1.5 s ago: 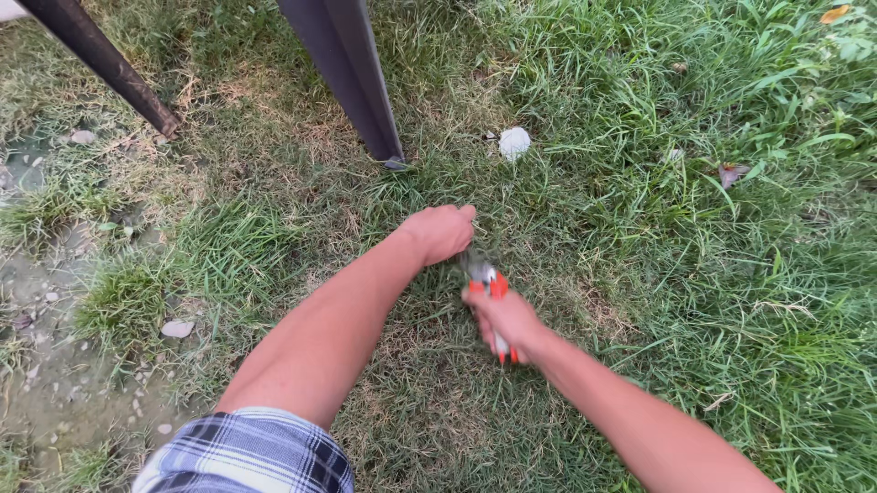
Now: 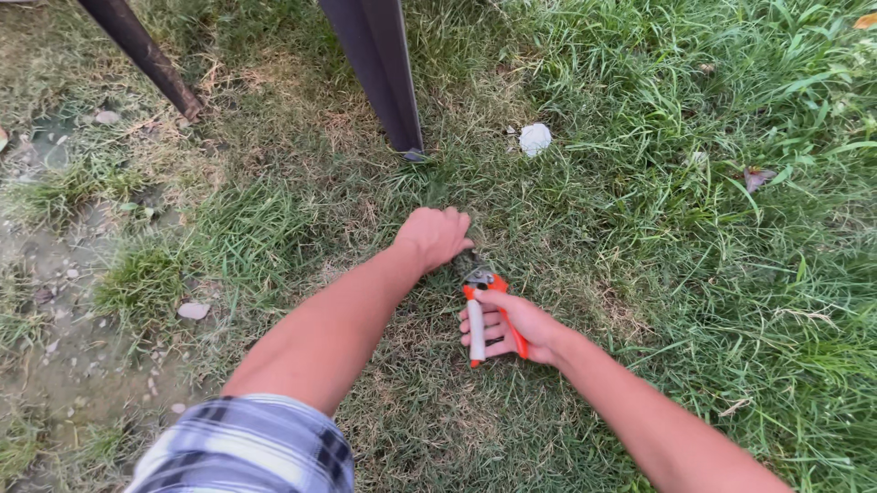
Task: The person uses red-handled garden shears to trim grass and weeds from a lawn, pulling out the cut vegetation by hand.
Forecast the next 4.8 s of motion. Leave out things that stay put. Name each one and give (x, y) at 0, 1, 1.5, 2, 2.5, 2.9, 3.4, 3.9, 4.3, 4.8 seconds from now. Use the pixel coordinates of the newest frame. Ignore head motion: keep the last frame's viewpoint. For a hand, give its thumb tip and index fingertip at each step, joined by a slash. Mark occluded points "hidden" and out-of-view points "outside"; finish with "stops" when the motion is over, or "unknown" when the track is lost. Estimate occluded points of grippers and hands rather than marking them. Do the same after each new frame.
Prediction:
red-handled garden shears: (488, 299) (461, 290) (472, 300) (459, 281) (486, 317) (529, 413) (628, 386) (662, 389) (634, 302) (666, 318)
left hand: (467, 242)/(453, 225) (452, 209)/(442, 222) (437, 209)/(429, 222) (455, 228)/(433, 243) (458, 261)/(433, 283) (397, 359)/(392, 350) (417, 290)/(443, 267) (631, 270)/(653, 224) (600, 231)/(592, 231) (592, 227)/(586, 229)
right hand: (471, 291)/(460, 315) (433, 280)/(441, 301) (444, 295)/(458, 316) (435, 283)/(441, 295) (459, 317)/(477, 346) (520, 441)/(542, 449) (610, 394)/(608, 414) (646, 387)/(631, 406) (625, 282)/(606, 308) (640, 301)/(647, 332)

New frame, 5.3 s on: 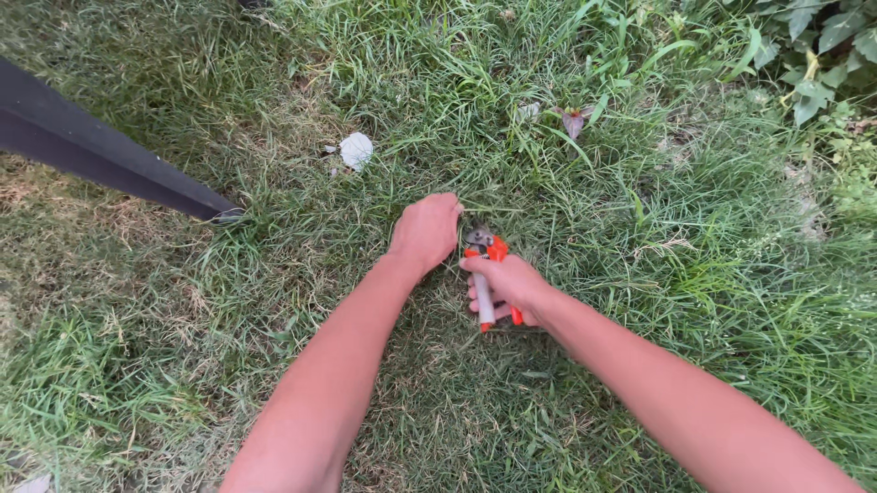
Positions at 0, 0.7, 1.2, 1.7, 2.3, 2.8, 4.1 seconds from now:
red-handled garden shears: (489, 267) (486, 260) (486, 336) (394, 372) (355, 397) (412, 381) (501, 240)
left hand: (453, 209)/(451, 219) (452, 216)/(452, 225) (420, 257)/(411, 268) (255, 260)/(255, 259) (313, 334)/(303, 350) (123, 419)/(105, 367) (501, 182)/(489, 160)
right hand: (460, 265)/(467, 283) (461, 260)/(471, 277) (459, 346)/(491, 377) (368, 390)/(401, 410) (330, 404)/(357, 430) (398, 392)/(415, 418) (487, 225)/(475, 252)

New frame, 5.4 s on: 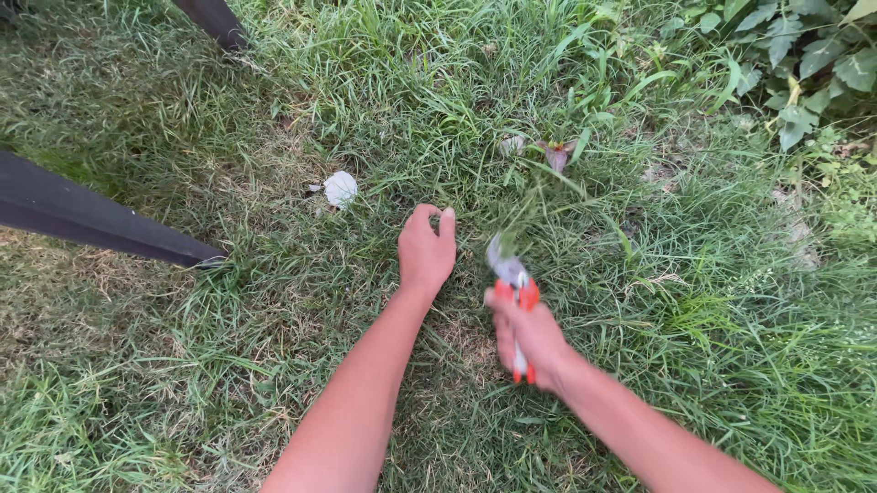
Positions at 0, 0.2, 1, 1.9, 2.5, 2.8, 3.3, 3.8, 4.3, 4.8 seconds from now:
red-handled garden shears: (517, 304) (515, 355) (489, 407) (516, 320) (486, 452) (467, 403) (473, 435) (466, 453) (517, 490) outside
left hand: (446, 211)/(440, 217) (459, 211)/(456, 216) (326, 319)/(294, 341) (471, 307)/(464, 330) (463, 372)/(465, 327) (438, 354)/(435, 353) (429, 357)/(426, 358) (404, 310)/(396, 339) (277, 385)/(258, 404) (499, 393)/(512, 372)
right hand: (490, 297)/(499, 320) (484, 356)/(504, 383) (469, 415)/(488, 445) (486, 303)/(500, 331) (471, 439)/(456, 476) (446, 382)/(442, 416) (450, 440)/(459, 462) (444, 457)/(452, 481) outside (578, 484)/outside

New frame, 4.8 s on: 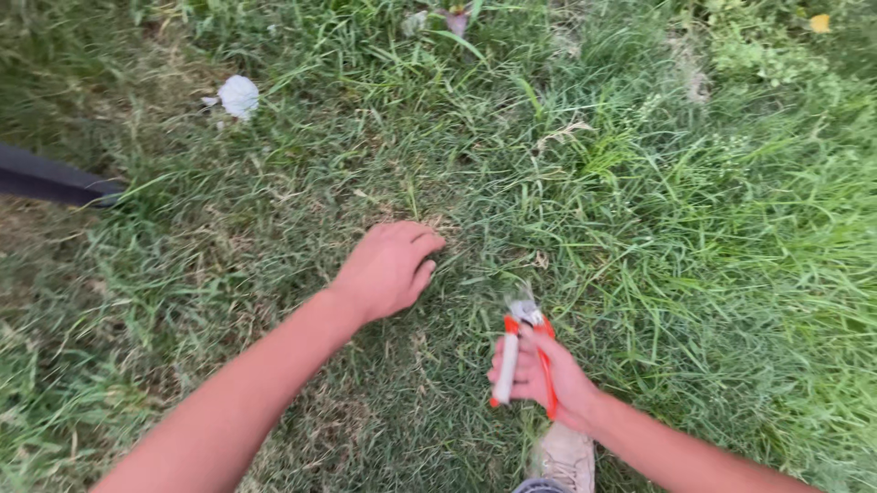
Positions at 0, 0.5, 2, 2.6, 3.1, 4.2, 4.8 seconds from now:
red-handled garden shears: (526, 345) (515, 331) (525, 257) (583, 282) (592, 338) (599, 337) (602, 368)
left hand: (434, 264)/(445, 245) (495, 323)/(492, 331) (534, 253)/(537, 271) (519, 215)/(503, 250) (635, 345)/(583, 293) (630, 297)/(611, 289) (608, 292)/(580, 289)
right hand: (517, 327)/(491, 352) (502, 319)/(495, 360) (535, 265)/(517, 281) (570, 306)/(581, 281) (572, 368)/(588, 348) (603, 310)/(574, 310) (593, 339)/(582, 346)

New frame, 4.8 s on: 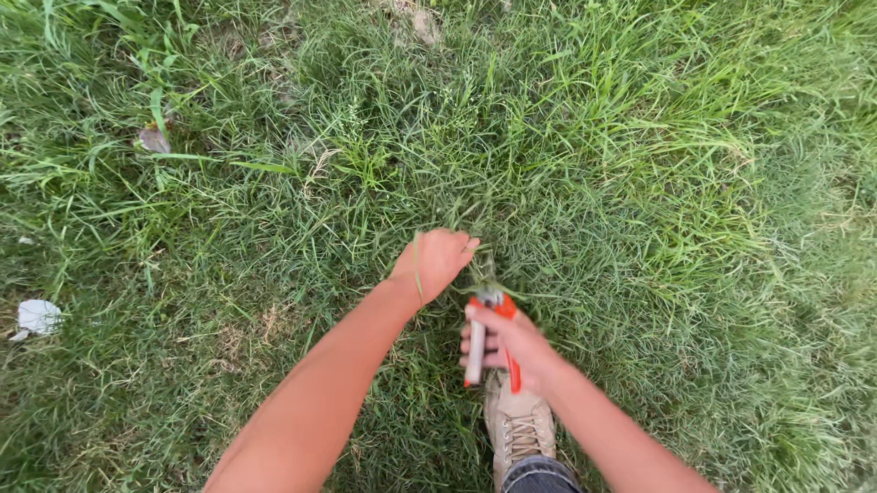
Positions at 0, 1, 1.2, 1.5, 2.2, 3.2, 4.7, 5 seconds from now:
red-handled garden shears: (491, 323) (469, 308) (463, 312) (473, 316) (489, 344) (466, 289) (450, 385) (401, 323)
bunch of green grass: hidden hidden hidden hidden hidden hidden (343, 225) (320, 234)
left hand: (476, 246)/(458, 255) (421, 221)/(423, 258) (421, 217)/(421, 252) (483, 259)/(431, 227) (453, 233)/(436, 256) (450, 245)/(435, 268) (338, 218)/(355, 254) (309, 227)/(333, 255)
right hand: (464, 308)/(471, 312) (432, 294)/(443, 307) (426, 294)/(438, 310) (443, 304)/(449, 311) (463, 340)/(462, 338) (439, 287)/(444, 292) (421, 388)/(426, 391) (367, 310)/(376, 323)

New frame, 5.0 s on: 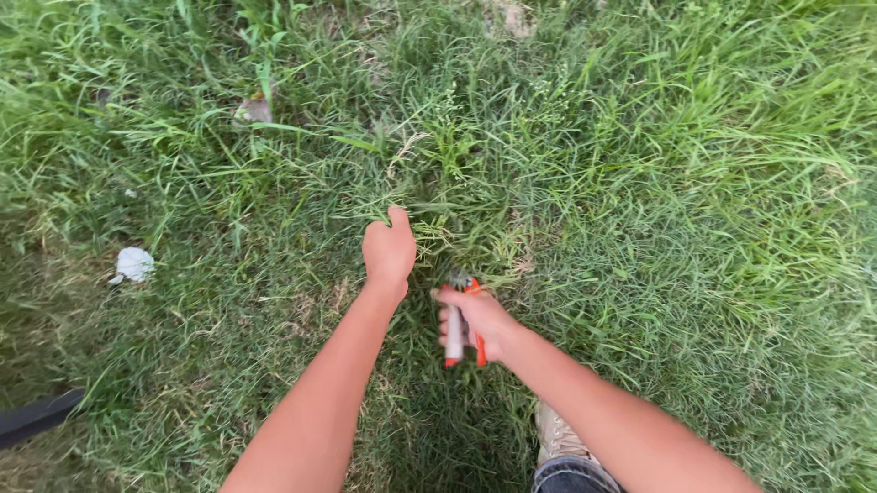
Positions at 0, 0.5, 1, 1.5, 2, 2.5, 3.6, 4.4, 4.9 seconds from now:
red-handled garden shears: (465, 311) (489, 372) (479, 306) (480, 346) (464, 311) (449, 303) (377, 358) (249, 454) (376, 387)
bunch of green grass: (397, 215) (400, 218) (441, 227) (420, 214) (424, 232) (422, 229) (332, 287) hidden hidden
left hand: (388, 208)/(406, 237) (422, 219)/(424, 253) (470, 253)/(457, 246) (422, 230)/(413, 220) (421, 237)/(418, 244) (432, 235)/(425, 239) (322, 299)/(318, 297) (211, 456)/(204, 419) (238, 402)/(225, 412)
right hand: (433, 294)/(439, 308) (459, 365)/(464, 372) (451, 298)/(456, 303) (451, 342)/(451, 348) (428, 308)/(444, 320) (419, 293)/(433, 298) (336, 369)/(354, 370) outside/(233, 469) (353, 422)/(364, 404)

